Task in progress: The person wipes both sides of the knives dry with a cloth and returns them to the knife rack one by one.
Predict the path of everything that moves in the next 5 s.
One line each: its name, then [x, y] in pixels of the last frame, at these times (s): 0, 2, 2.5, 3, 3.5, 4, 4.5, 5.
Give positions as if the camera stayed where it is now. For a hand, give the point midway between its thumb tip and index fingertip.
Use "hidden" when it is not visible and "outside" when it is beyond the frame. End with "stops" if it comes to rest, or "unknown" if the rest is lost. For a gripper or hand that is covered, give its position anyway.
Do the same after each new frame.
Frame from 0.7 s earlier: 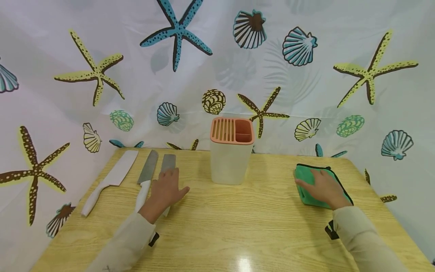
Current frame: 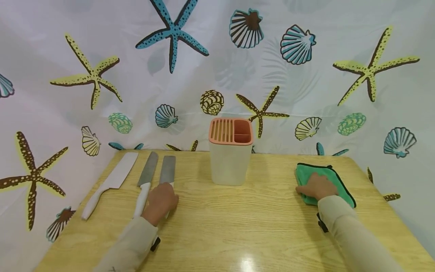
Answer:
white-handled knife with rectangular blade: [167, 178] [169, 161] [173, 152] [195, 159] [217, 168] [225, 176] [230, 177] [236, 178]
green cloth with black trim: [325, 185] hidden hidden [294, 154] [281, 153] [241, 154] [230, 172] [247, 145]
left hand: [176, 194] [172, 174] [179, 170] [197, 177] [219, 190] [233, 194] unknown

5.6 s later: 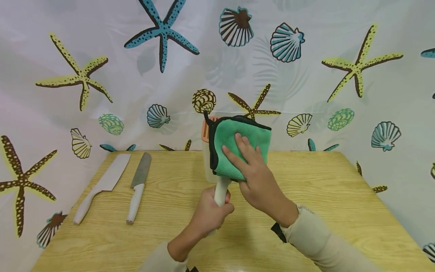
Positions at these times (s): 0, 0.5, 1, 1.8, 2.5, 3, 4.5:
white-handled knife with rectangular blade: [224, 181] hidden hidden [232, 174] [230, 183] [239, 179] [244, 141]
green cloth with black trim: [239, 147] [223, 182] [229, 171] [243, 139] [247, 151] [258, 131] [233, 180]
right hand: [236, 160] [224, 192] [231, 179] [241, 149] [247, 161] [264, 137] [238, 184]

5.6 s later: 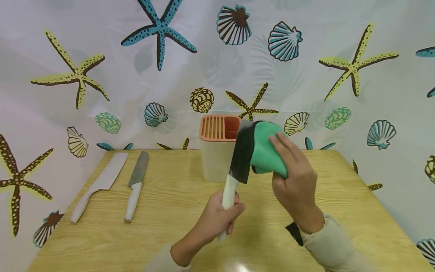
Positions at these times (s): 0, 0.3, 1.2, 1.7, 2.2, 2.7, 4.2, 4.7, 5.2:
white-handled knife with rectangular blade: [237, 174] [228, 196] [241, 179] [240, 178] [230, 183] [243, 182] hidden [248, 136] [247, 180]
green cloth with black trim: [267, 148] [248, 166] [259, 147] [299, 139] [253, 168] [263, 153] [235, 191] [241, 174] [261, 142]
left hand: [242, 202] [241, 199] [240, 210] [241, 208] [241, 203] [243, 212] unknown
right hand: [277, 150] [247, 174] [261, 151] [300, 131] [244, 175] [255, 160] [230, 196] [236, 180] [254, 149]

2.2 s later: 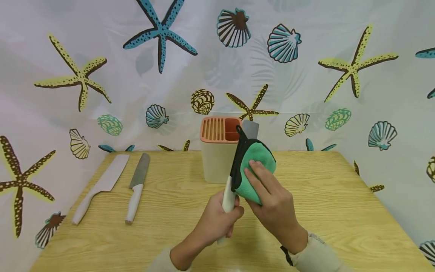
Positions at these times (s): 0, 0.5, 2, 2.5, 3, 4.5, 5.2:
white-handled knife with rectangular blade: [230, 184] [243, 183] hidden [248, 137] [247, 181] [242, 148] [244, 183]
green cloth with black trim: [253, 168] [263, 154] [235, 192] [242, 175] [261, 143] [238, 190] [251, 151]
left hand: [242, 204] [243, 213] unknown
right hand: [244, 176] [256, 161] [230, 197] [236, 181] [254, 150] [233, 193] [245, 158]

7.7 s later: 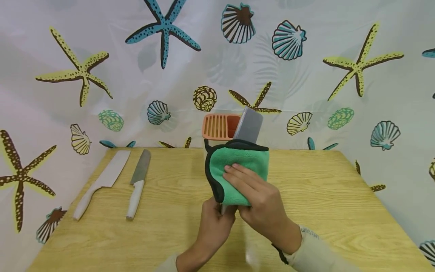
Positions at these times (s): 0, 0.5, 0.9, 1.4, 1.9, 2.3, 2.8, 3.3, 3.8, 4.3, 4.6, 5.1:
white-handled knife with rectangular blade: [245, 134] [240, 186] [247, 177] [241, 176] [240, 142] [250, 136] [248, 181] [249, 181] [240, 179] [233, 174] [231, 170] [225, 164]
green cloth with black trim: [237, 172] [249, 153] [266, 135] [293, 129] [247, 172] [240, 172] [264, 144] [277, 130] [284, 139] [287, 149] [280, 163] [281, 195]
left hand: [237, 198] [243, 191] [249, 202] [245, 202] [241, 192] [242, 202] [249, 204] [247, 206] [240, 202] [232, 200] [230, 196] [222, 184]
right hand: [233, 179] [244, 159] [263, 141] [304, 130] [254, 165] [229, 176] [253, 147] [273, 131] [292, 131] [290, 143] [283, 156] [260, 181]

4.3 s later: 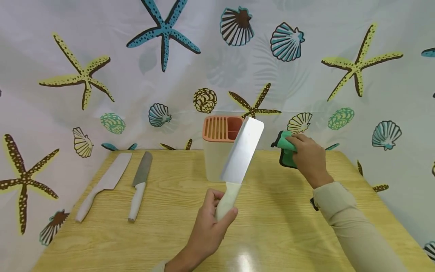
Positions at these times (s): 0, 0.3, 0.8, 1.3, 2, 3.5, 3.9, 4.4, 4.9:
white-handled knife with rectangular blade: [234, 174] [232, 170] [226, 164] [208, 154] [185, 144] [190, 135] [195, 129] [202, 118] [204, 114]
green cloth with black trim: [287, 149] [281, 163] [283, 195] [278, 194] stops
left hand: [234, 200] [232, 196] [224, 184] [200, 169] [180, 149] [187, 136] [201, 123] [204, 122] [211, 103]
right hand: [290, 142] [283, 156] [261, 181] [238, 138] [237, 144] stops

